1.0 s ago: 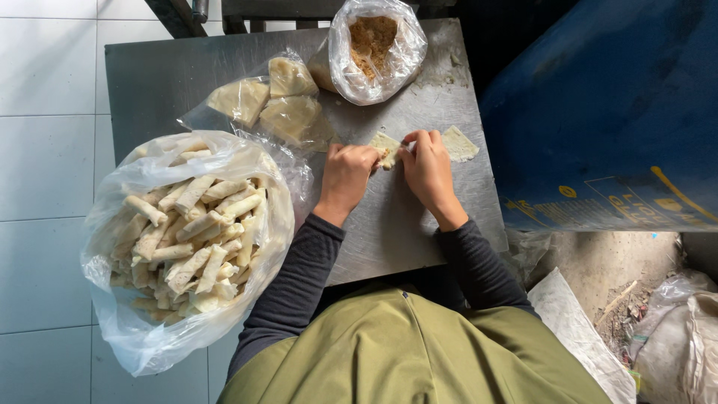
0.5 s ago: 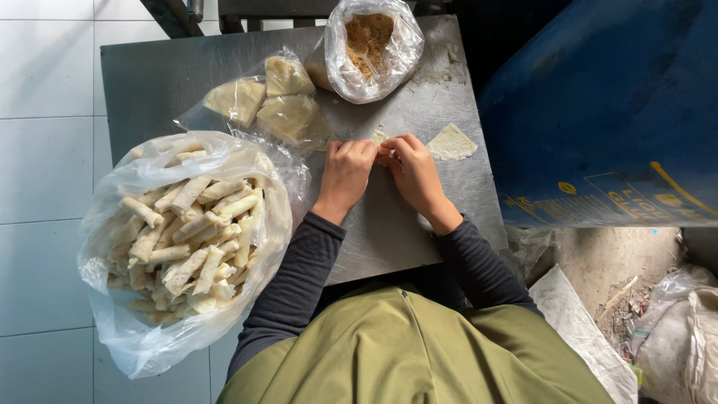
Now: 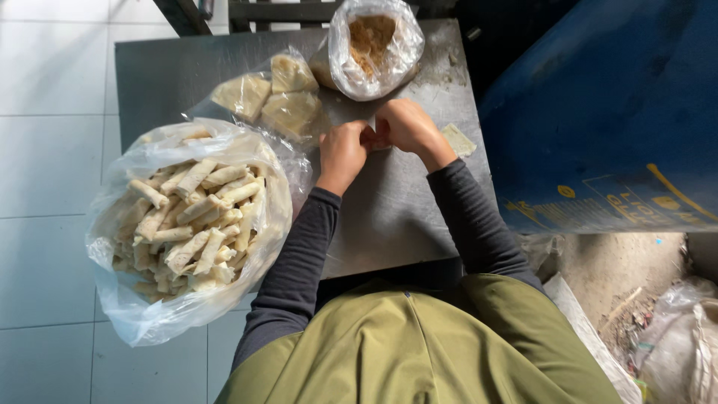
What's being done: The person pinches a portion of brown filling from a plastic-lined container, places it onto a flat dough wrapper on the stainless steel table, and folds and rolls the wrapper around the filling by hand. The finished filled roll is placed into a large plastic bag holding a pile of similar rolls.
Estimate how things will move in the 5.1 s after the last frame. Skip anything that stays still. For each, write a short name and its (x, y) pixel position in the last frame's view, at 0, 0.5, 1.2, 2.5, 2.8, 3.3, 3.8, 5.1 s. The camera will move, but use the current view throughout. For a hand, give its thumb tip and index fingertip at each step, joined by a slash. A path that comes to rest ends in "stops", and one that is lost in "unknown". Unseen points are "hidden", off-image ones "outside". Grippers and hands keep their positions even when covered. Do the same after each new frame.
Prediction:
triangular dough wrapper: (458, 140) (458, 140) (458, 140) (458, 140) (458, 140) (420, 143) (402, 154) (398, 155)
left hand: (371, 138)/(374, 135) (375, 137)/(369, 137) (370, 118)/(362, 116) (278, 264)/(283, 257) (408, 162)/(404, 161) (404, 148)/(399, 142) (391, 156)/(380, 148) (377, 153)/(373, 143)
right hand: (381, 137)/(387, 132) (381, 141)/(387, 138) (377, 120)/(383, 115) (309, 203)/(297, 193) (462, 128)/(469, 121) (434, 137)/(438, 134) (367, 73)/(370, 58) (411, 22)/(401, 36)

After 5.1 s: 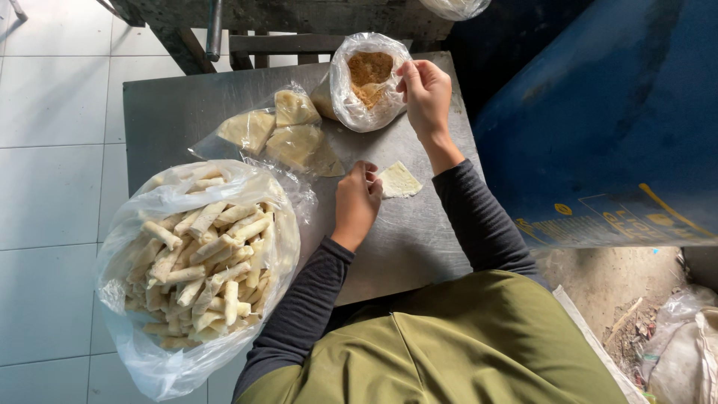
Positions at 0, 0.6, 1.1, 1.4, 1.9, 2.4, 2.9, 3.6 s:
triangular dough wrapper: (398, 181) (400, 181) (401, 182) (403, 181) (403, 181) (399, 178) (396, 171) (395, 165)
small clear plastic spoon: (389, 83) (415, 173) (418, 192) (399, 90) hidden hidden hidden hidden
left hand: (377, 179)/(373, 170) (377, 181)/(372, 172) (382, 176)/(381, 170) (390, 183)/(388, 164) (396, 187)/(393, 177) (394, 192)/(393, 181) (394, 185)/(392, 176) (392, 168)/(390, 166)
right hand: (405, 57)/(397, 70) (444, 164)/(435, 167) (441, 201)/(435, 197) (417, 120)/(415, 98) (417, 187)/(424, 184) (404, 193)/(405, 177) (398, 190)/(397, 181) (396, 172)/(400, 169)

